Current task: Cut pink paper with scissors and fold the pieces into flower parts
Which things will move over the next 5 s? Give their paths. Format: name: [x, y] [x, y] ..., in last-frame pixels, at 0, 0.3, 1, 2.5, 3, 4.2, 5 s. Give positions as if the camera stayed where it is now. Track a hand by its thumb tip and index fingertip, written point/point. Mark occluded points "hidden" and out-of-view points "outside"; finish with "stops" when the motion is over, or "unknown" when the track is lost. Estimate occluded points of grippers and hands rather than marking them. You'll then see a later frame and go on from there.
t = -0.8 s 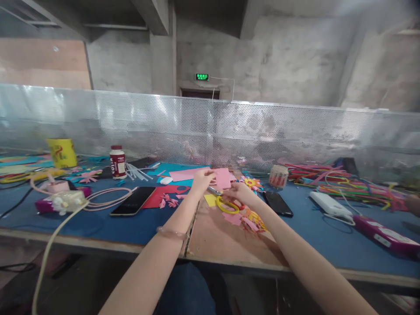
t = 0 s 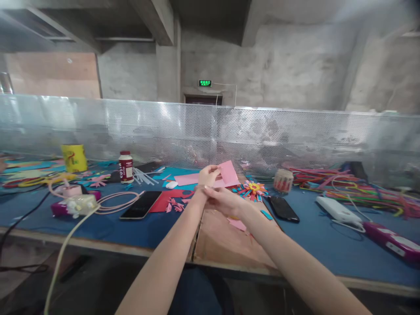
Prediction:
folded pink paper piece: [228, 173] [226, 182] [228, 193] [218, 178] [215, 175] [210, 166] [208, 160]
scissors with yellow and red handles: [231, 207] [231, 207] [231, 207] [228, 203] [229, 187] [237, 182] [224, 188]
left hand: [221, 168]/[220, 168] [220, 177]/[219, 178] [227, 184]/[226, 185] [219, 179]/[217, 177] [215, 176]/[213, 174] [214, 170]/[214, 162] [214, 166]/[213, 154]
right hand: [204, 189]/[200, 192] [235, 178]/[229, 187] [231, 183]/[231, 188] [227, 205]/[238, 207] [228, 191]/[230, 192] [229, 189]/[231, 187] [218, 202]/[218, 190]

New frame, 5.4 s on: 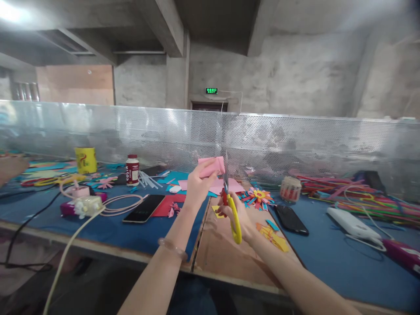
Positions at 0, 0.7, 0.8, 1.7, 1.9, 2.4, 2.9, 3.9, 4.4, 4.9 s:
folded pink paper piece: [212, 166] [212, 166] [212, 166] [213, 166] [213, 166] [213, 166] [214, 166] [215, 166] [214, 172] [206, 176]
scissors with yellow and red handles: [228, 194] [228, 194] [228, 194] [228, 195] [228, 195] [228, 195] [229, 196] [236, 192] [240, 190] [231, 183]
left hand: [217, 172]/[217, 160] [217, 171]/[217, 160] [217, 172]/[217, 160] [217, 172]/[216, 161] [217, 172]/[217, 161] [218, 172]/[217, 159] [219, 172]/[219, 159] [209, 175]/[218, 159] [217, 172]/[220, 168] [204, 180]/[200, 166]

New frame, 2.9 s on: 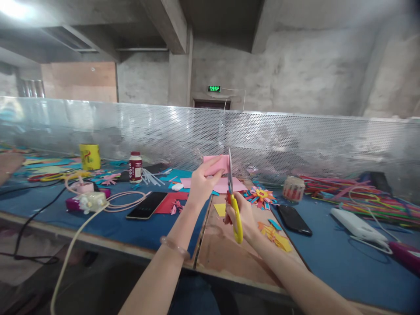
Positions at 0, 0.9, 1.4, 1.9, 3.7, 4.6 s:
folded pink paper piece: [217, 164] [219, 164] [217, 170] [209, 174] hidden [216, 169]
scissors with yellow and red handles: [232, 194] [239, 191] [243, 189] [234, 181] hidden [230, 197]
left hand: [222, 170]/[222, 157] [212, 173]/[222, 157] [220, 170]/[223, 166] [207, 178]/[203, 165] unknown

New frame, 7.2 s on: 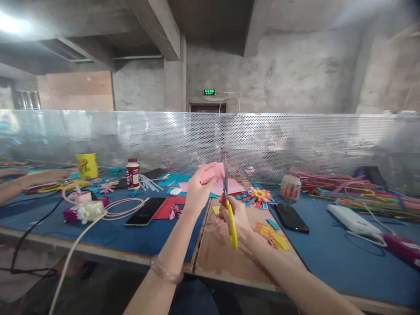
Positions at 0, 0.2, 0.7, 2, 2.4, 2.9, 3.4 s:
folded pink paper piece: [213, 171] [214, 171] [214, 171] [203, 166] [209, 163] [218, 178] [223, 188]
scissors with yellow and red handles: [227, 199] [227, 199] [229, 200] [235, 198] [242, 192] [247, 192] [250, 195]
left hand: [217, 177]/[216, 164] [217, 176]/[216, 163] [219, 175]/[217, 161] [197, 165]/[211, 164] [204, 171]/[211, 165] [218, 181]/[219, 185] [222, 195]/[221, 201]
right hand: [221, 206]/[217, 201] [223, 210]/[219, 205] [223, 209]/[224, 210] [226, 199]/[228, 206] [229, 195]/[231, 195] [236, 193]/[238, 192] [235, 192]/[239, 191]

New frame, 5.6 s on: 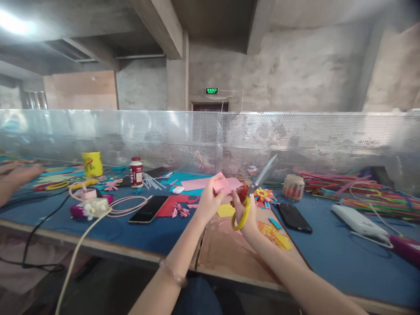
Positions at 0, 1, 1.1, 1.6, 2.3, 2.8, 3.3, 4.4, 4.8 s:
folded pink paper piece: [226, 186] [211, 177] [213, 179] [213, 192] [203, 200] [215, 199] [220, 198] [215, 182] [214, 176]
scissors with yellow and red handles: [251, 192] [236, 197] [240, 197] [245, 190] [234, 195] [227, 199] [240, 194] [231, 188] [228, 185]
left hand: [223, 190]/[224, 177] [216, 184]/[206, 162] [217, 186]/[209, 167] [212, 191]/[213, 181] [203, 188]/[203, 189] [214, 192]/[215, 187] [216, 199]/[214, 189] unknown
right hand: [233, 192]/[235, 194] [228, 197]/[229, 202] [230, 196]/[231, 201] [240, 189]/[240, 198] [230, 201]/[235, 199] [222, 202]/[226, 201] [234, 197]/[236, 195] unknown

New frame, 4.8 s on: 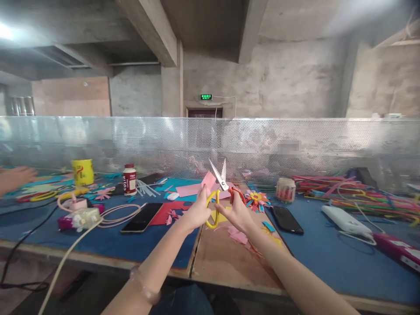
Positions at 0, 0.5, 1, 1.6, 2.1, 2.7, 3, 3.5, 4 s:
folded pink paper piece: [208, 182] [218, 175] [210, 162] [224, 165] [226, 170] stops
scissors with yellow and red handles: [222, 191] [244, 187] [233, 196] [228, 198] stops
left hand: [210, 211]/[208, 185] [210, 182]/[214, 172] [204, 166]/[207, 159] [219, 173]/[220, 157] [222, 178]/[224, 160] stops
right hand: [217, 206]/[226, 196] [236, 194]/[238, 192] [225, 203]/[226, 199] [224, 208]/[220, 201] stops

